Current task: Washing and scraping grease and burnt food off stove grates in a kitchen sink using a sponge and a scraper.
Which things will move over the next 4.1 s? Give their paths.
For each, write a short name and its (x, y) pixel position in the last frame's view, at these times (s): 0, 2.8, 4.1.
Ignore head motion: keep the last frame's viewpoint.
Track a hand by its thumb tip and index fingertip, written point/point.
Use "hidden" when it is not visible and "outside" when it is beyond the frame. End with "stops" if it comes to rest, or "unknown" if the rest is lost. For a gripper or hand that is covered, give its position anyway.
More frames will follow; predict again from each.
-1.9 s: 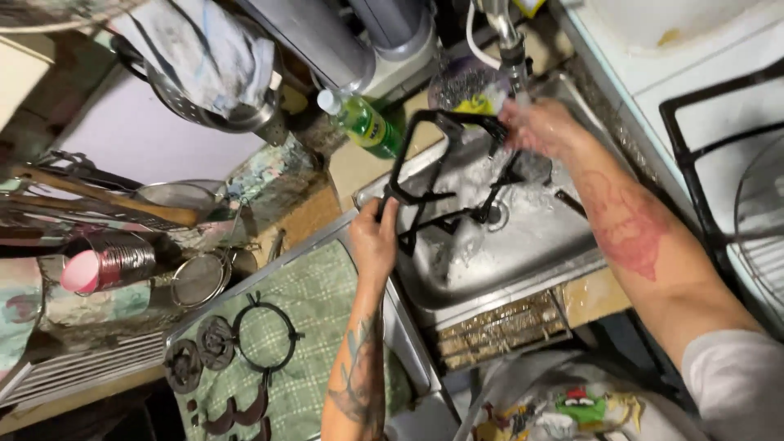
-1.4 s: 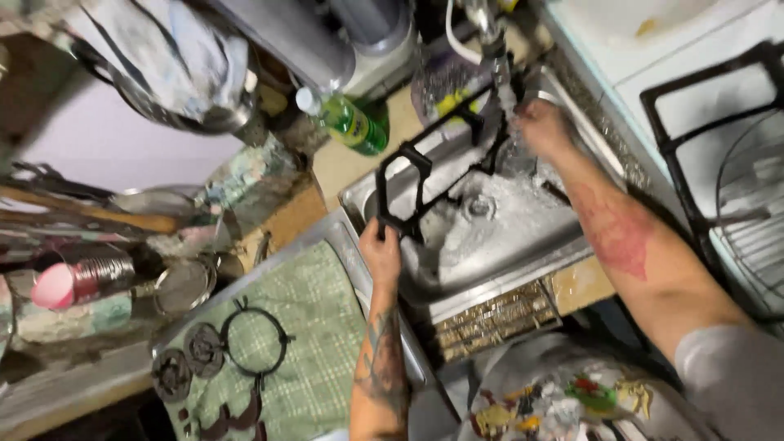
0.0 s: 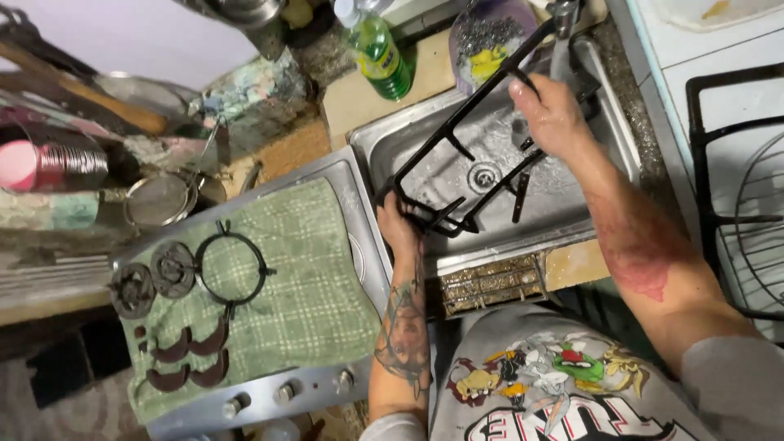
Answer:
black stove grate: (484, 141) (245, 278) (279, 245)
left hand: (391, 194)/(393, 204) (275, 349)/(279, 348) (377, 329)/(373, 314)

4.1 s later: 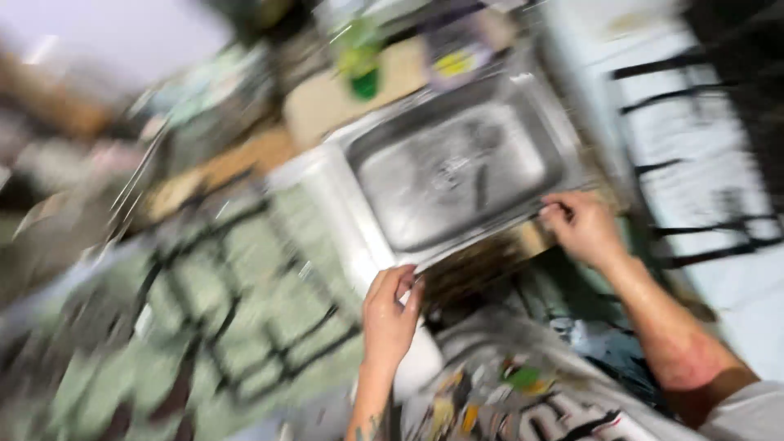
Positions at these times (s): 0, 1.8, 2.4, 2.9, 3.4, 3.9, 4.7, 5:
black stove grate: (692, 159) (692, 159) (692, 159) outside (742, 209) (591, 213) (489, 182) (504, 161)
left hand: (418, 284)/(413, 270) (634, 215)/(635, 203) (564, 213)/(563, 207) (692, 194)/(665, 195) (700, 204)/(656, 209) (531, 205)/(519, 203) (445, 195)/(428, 190) (490, 200)/(482, 189)

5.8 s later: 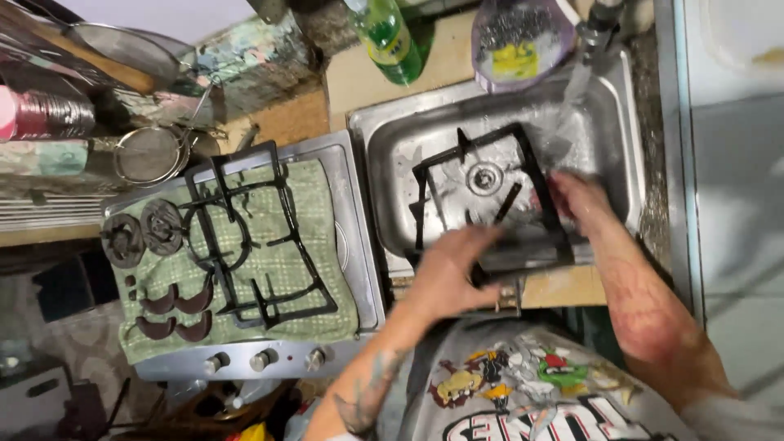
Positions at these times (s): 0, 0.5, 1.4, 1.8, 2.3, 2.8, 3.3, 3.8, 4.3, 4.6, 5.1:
black stove grate: (488, 206) (452, 205) (491, 174) stops
metal scraper with dark handle: (521, 181) (561, 170) (559, 179) (534, 185) (510, 179) stops
yellow sponge: (513, 61) (513, 61) (513, 61) (513, 61) (495, 56) (436, 148) (407, 199) (422, 199) (470, 199) (505, 199) (485, 43)
steel wool scourer: (513, 27) (513, 27) (513, 27) (513, 27) (498, 29) (449, 117) (403, 178) (498, 116) (495, 210) (520, 166) (530, 35)
left hand: (503, 291)/(501, 233) (377, 204)/(388, 191) (486, 162)/(473, 146) (606, 63)/(616, 63) (429, 181)/(409, 165) (404, 188)/(406, 181) (392, 187)/(402, 181) (412, 195)/(398, 173) (455, 244)/(454, 210) (477, 173)/(488, 167) (530, 49)/(533, 24)
right hand: (545, 181)/(547, 203) (558, 197)/(581, 189) (578, 209)/(582, 193) (575, 165)/(579, 169) (486, 67)/(480, 34) (441, 113)/(446, 105) (408, 189)/(401, 175) (493, 123)/(501, 114) (498, 216)/(496, 195) (504, 166)/(519, 152) (560, 82)/(558, 80)

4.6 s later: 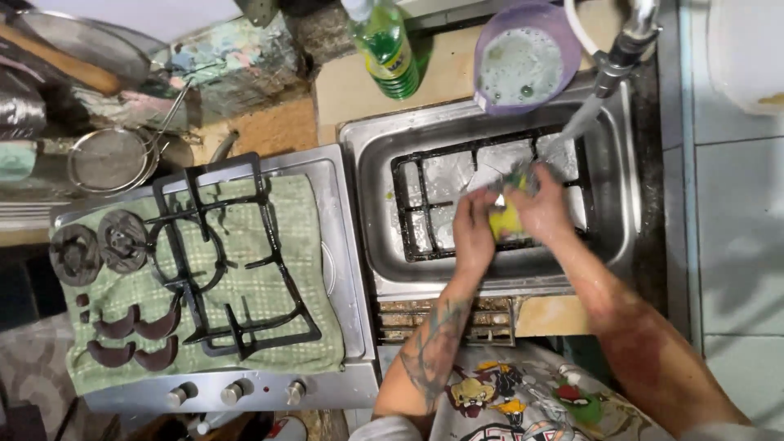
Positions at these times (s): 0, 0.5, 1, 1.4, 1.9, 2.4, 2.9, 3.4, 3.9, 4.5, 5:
metal scraper with dark handle: (496, 190) (496, 190) (513, 201) (568, 206) (580, 243) (566, 252) (528, 251) (509, 255) (483, 242) (547, 235) (497, 244)
yellow sponge: (505, 219) (491, 54) (499, 88) hidden hidden hidden hidden hidden hidden hidden hidden
steel wool scourer: (519, 184) (539, 49) hidden hidden hidden hidden hidden hidden hidden hidden hidden
left hand: (478, 193)/(488, 186) (538, 64)/(543, 38) (586, 127)/(581, 153) (424, 244)/(421, 227) (394, 215)/(395, 210) (393, 213)/(400, 212) (393, 214)/(400, 215) (403, 214)/(409, 221) stops
right hand: (504, 185)/(518, 170) (568, 100)/(566, 98) (536, 210)/(537, 197) (588, 229)/(598, 204) (619, 261)/(619, 239) (608, 267)/(585, 239) (602, 274)/(545, 248) (555, 268)/(513, 248) (542, 264)/(504, 248) (580, 237)/(560, 240) (527, 245)/(508, 247)

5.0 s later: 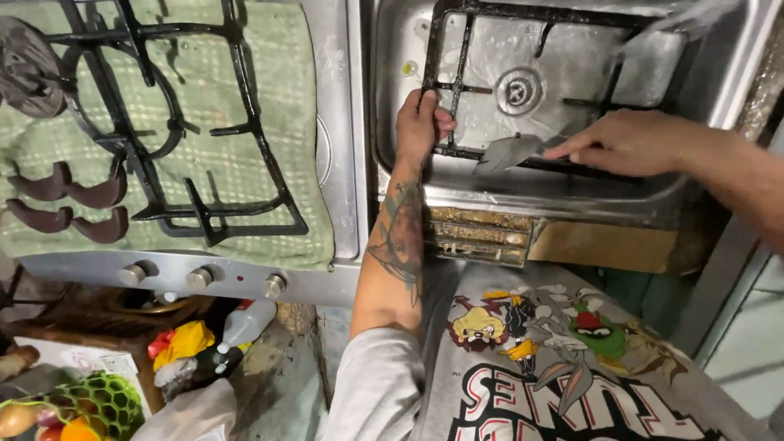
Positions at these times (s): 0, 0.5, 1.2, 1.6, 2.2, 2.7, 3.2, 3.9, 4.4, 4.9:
metal scraper with dark handle: (537, 149) (505, 135) (609, 175) (560, 175) (520, 170) (497, 167) (498, 141) (500, 148) (492, 143) (478, 142)
left hand: (430, 92)/(438, 101) (430, 94)/(438, 102) (428, 93)/(435, 103) (428, 94)/(431, 109) (426, 92)/(430, 107) (422, 93)/(431, 104) (426, 99)/(437, 109) (427, 101)/(437, 111) (411, 100)/(437, 103) (395, 96)/(426, 106)
right hand: (579, 156)/(550, 156) (546, 138)/(520, 140) (659, 197)/(667, 175) (602, 200)/(603, 184) (562, 193)/(566, 187) (529, 182)/(533, 179) (524, 161)/(540, 159) (519, 156)/(543, 163) (516, 158)/(530, 158) (492, 157)/(517, 166)

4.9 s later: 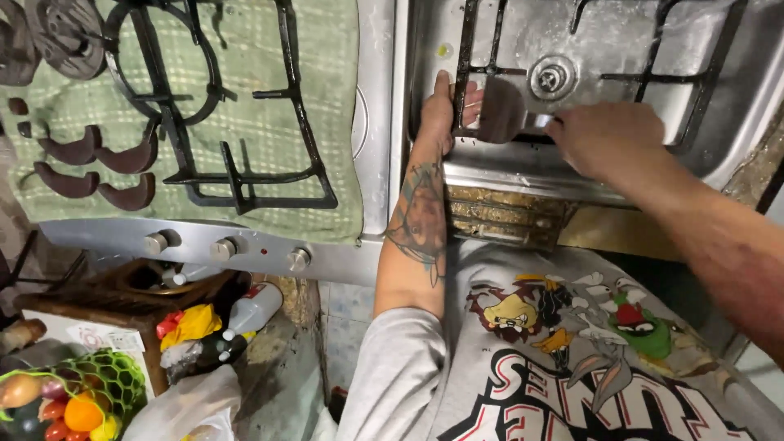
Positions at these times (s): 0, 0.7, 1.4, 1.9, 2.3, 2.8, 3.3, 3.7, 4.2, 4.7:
black stove grate: (590, 71) (587, 67) (573, 70) (569, 68) (569, 69) (570, 67) (569, 71) (565, 67) stops
metal scraper with dark handle: (527, 118) (700, 137) (688, 147) (675, 146) (661, 146) (661, 150) (649, 153) (642, 156) (623, 140) (637, 139)
left hand: (442, 73)/(469, 87) (530, 114)/(531, 94) (519, 140)/(515, 144) (524, 139)/(508, 132) (525, 137)/(511, 130) (524, 136)/(511, 132) (521, 136)/(511, 132) (567, 148)/(581, 120) (603, 133)/(599, 139) (527, 142)/(508, 140)
right hand: (543, 131)/(564, 143) (750, 154)/(763, 160) (725, 149)/(743, 163) (714, 150)/(727, 153) (705, 151)/(712, 145) (703, 162)/(716, 148) (695, 166)/(709, 154) (685, 179)/(683, 151) (607, 160)/(637, 156) (628, 150)/(641, 160)

